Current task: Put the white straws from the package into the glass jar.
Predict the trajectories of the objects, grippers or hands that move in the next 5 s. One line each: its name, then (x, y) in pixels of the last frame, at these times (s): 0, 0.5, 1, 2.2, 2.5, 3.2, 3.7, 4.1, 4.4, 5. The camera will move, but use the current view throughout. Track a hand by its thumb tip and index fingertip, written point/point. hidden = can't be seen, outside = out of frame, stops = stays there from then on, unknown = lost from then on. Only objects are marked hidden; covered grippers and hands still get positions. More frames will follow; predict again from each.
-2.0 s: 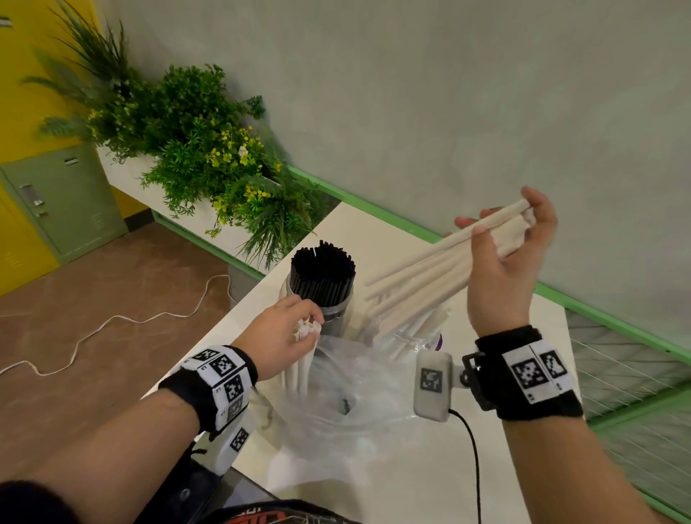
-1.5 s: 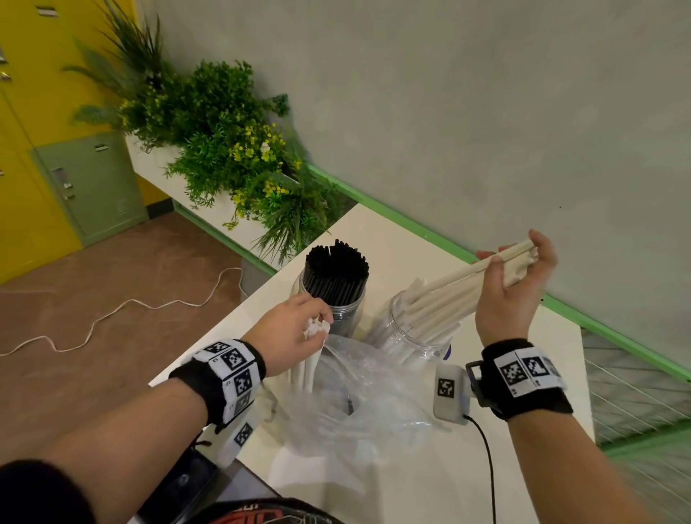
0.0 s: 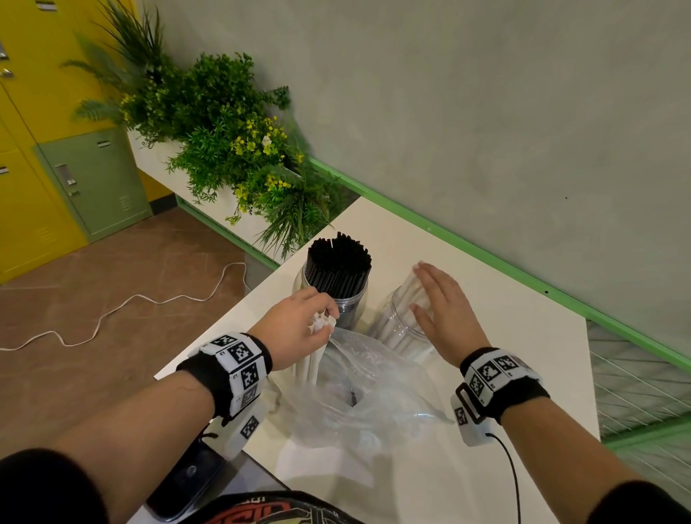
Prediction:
bunch of white straws: hidden hidden hidden hidden hidden (313, 350) (330, 348) (352, 333) (406, 284) (479, 270)
bunch of white straws: (311, 358) (312, 359) (311, 358) (309, 359) (307, 356) (284, 351) (294, 353) (293, 349) (303, 351) (306, 351)
left hand: (331, 326)/(337, 318) (331, 329)/(338, 320) (332, 327)/(337, 319) (329, 327)/(334, 320) (332, 327)/(335, 310) (297, 334)/(303, 319) (313, 332)/(317, 320) (308, 320)/(309, 321) (318, 319)/(318, 321) (321, 315)/(321, 317)
right hand: (417, 302)/(417, 271) (429, 306)/(423, 288) (415, 294)/(422, 256) (419, 271)/(421, 265) (394, 275)/(399, 249) (294, 353)/(302, 329) (314, 330)/(322, 316) (353, 307)/(385, 262) (429, 247)/(481, 198) (513, 234)/(569, 202)

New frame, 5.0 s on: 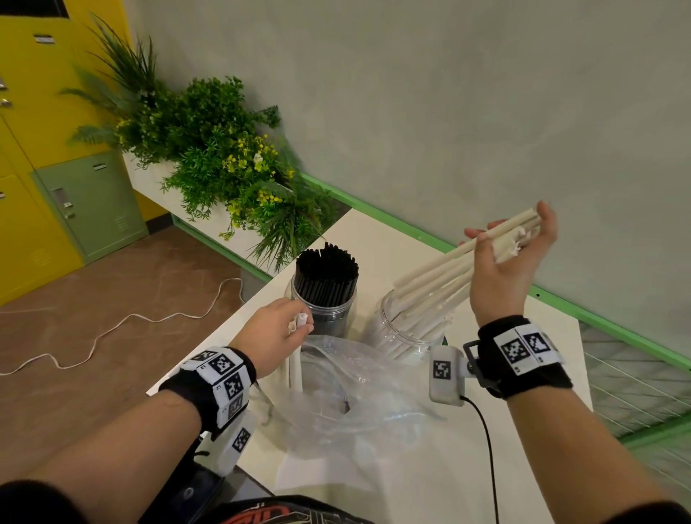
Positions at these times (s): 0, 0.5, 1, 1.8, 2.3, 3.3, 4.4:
bunch of white straws: (459, 272) (433, 291) (407, 314) (396, 316) hidden hidden hidden
right hand: (488, 236)/(538, 204) (451, 258)/(474, 235) (432, 290)/(426, 271) (407, 285)/(411, 285) (402, 294)/(396, 271) (390, 295)/(403, 274) (404, 287)/(392, 275)

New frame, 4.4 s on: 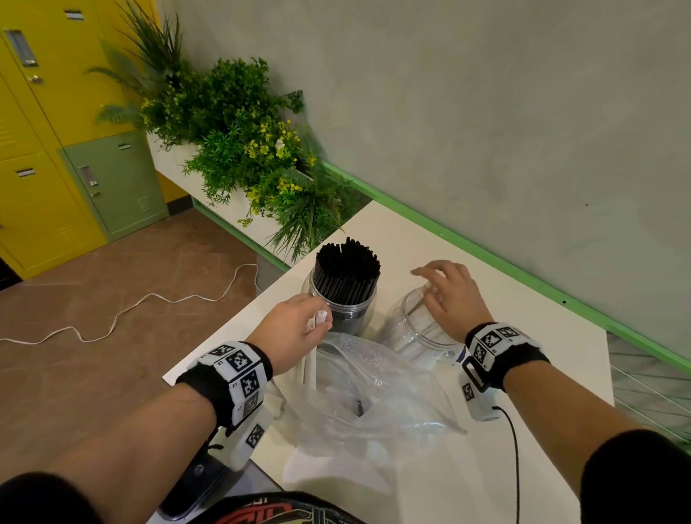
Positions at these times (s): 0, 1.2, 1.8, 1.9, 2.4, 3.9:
bunch of white straws: (311, 355) (311, 358) (310, 354) (309, 353) (305, 348) (347, 354)
clear plastic straw package: (368, 397) (368, 397) (368, 397) (368, 397) (335, 392) (309, 382)
left hand: (326, 322)/(329, 326) (327, 324)/(329, 327) (325, 320)/(328, 324) (327, 322)/(328, 320) (321, 328)/(323, 320) (290, 358)/(298, 342)
right hand: (428, 289)/(415, 276) (416, 322)/(417, 276) (414, 282)/(421, 263) (412, 274)/(424, 246) (350, 420)/(361, 366) (333, 340)/(342, 331)

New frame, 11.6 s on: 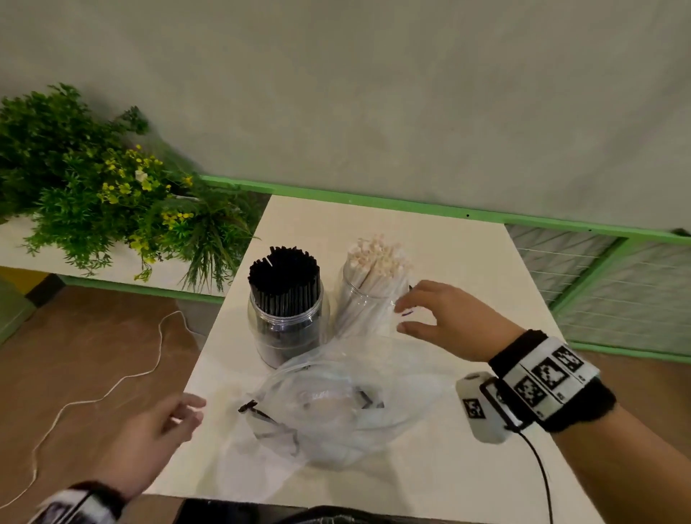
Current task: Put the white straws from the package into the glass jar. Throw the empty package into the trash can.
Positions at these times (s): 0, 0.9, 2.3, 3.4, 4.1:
clear plastic straw package: (356, 387) (391, 367) (471, 339) (362, 296) (354, 371)

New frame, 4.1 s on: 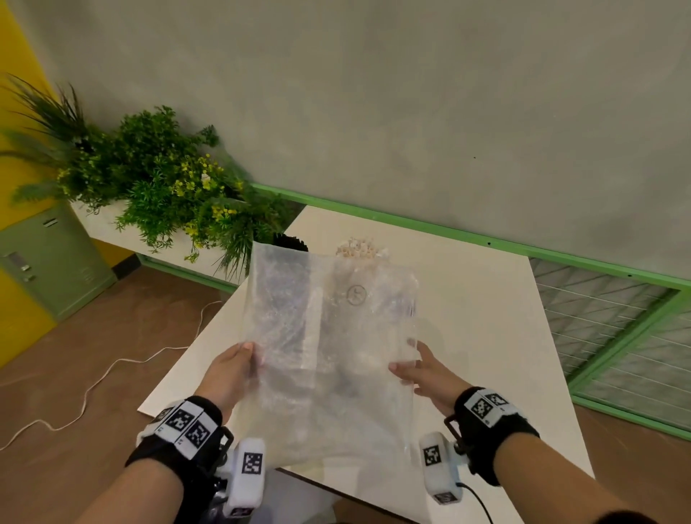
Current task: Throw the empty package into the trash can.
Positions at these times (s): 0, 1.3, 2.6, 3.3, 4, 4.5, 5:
clear plastic straw package: (331, 357) (341, 327) (371, 358) (395, 354) (362, 346) (271, 378) hidden
left hand: (251, 346)/(259, 358) (266, 352)/(265, 339) (361, 319)/(379, 324) (429, 424)/(392, 301) (345, 311)/(360, 317) (246, 350)/(276, 376) unknown
right hand: (386, 363)/(404, 340) (422, 352)/(420, 342) (352, 409)/(394, 309) (381, 375)/(383, 356) (342, 377)/(365, 323) (275, 411)/(303, 366) unknown

